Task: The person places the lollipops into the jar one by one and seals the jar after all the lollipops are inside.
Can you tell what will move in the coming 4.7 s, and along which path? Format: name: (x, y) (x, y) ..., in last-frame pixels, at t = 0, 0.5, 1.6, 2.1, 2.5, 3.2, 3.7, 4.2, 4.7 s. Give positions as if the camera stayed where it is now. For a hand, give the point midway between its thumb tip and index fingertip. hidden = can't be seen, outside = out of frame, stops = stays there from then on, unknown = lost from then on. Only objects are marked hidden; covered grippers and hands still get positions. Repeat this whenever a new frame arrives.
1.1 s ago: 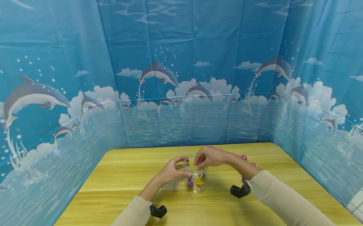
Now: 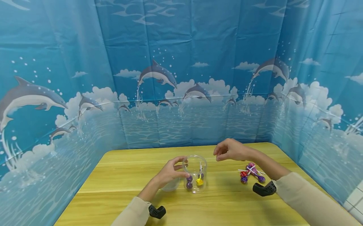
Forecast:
purple lollipop: (261, 179) (261, 179) (261, 179) (260, 179) (262, 178) (255, 171) (244, 163) (232, 160) (223, 158)
right hand: (221, 158) (238, 159) (253, 169) (252, 170) (254, 169) (261, 160) (253, 152) (241, 150) (231, 148)

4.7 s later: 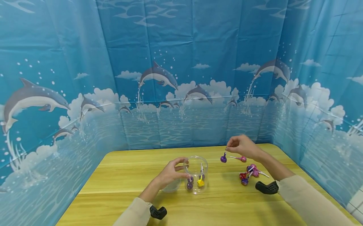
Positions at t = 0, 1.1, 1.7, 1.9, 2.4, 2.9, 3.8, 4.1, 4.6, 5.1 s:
purple lollipop: (223, 159) (206, 156) (196, 161) (196, 165) (193, 169) (194, 177) stops
right hand: (232, 149) (212, 147) (202, 152) (200, 155) (197, 161) (197, 162) (208, 155) (216, 153) (229, 153) (243, 158)

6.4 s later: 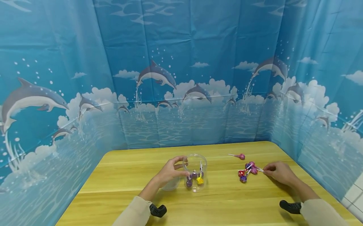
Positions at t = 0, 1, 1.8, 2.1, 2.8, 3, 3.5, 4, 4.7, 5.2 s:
pink lollipop: (252, 165) (250, 158) (237, 152) (228, 150) (211, 151) (207, 152) (199, 156) (194, 166) (192, 177) (196, 184)
right hand: (269, 171) (268, 160) (254, 152) (245, 150) (229, 149) (224, 149) (216, 152) (208, 159) (203, 168) (201, 167)

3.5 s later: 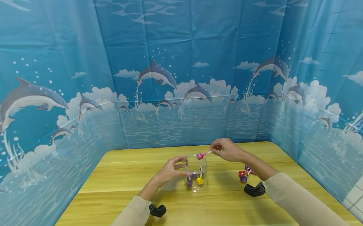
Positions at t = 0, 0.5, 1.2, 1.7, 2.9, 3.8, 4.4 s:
pink lollipop: (200, 156) (194, 166) (192, 177) (196, 184) stops
right hand: (216, 152) (208, 159) (203, 168) (201, 167) (221, 159) (249, 156) (262, 162)

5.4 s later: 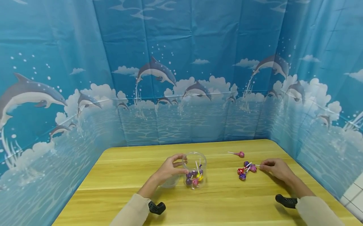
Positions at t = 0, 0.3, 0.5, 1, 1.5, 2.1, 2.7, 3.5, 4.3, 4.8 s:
purple lollipop: (246, 164) (247, 163) (246, 160) (235, 155) (226, 150) (211, 150) (199, 153) (188, 164) (191, 172) (191, 172)
right hand: (265, 166) (266, 163) (264, 161) (253, 154) (244, 149) (229, 147) (216, 148) (198, 157) (196, 158) (201, 156)

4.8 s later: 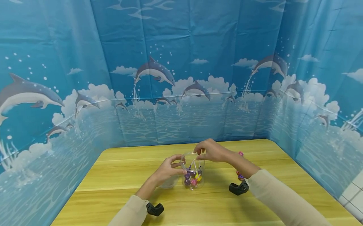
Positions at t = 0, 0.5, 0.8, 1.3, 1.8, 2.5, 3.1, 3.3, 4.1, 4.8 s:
purple and blue lollipop: (241, 177) (241, 177) (241, 177) (241, 177) (241, 177) (242, 175) (237, 167) (236, 164) (230, 156) (211, 150)
right hand: (200, 157) (213, 154) (223, 155) (241, 161) (252, 171) (251, 171) (251, 167) (249, 164) (242, 155) (224, 149)

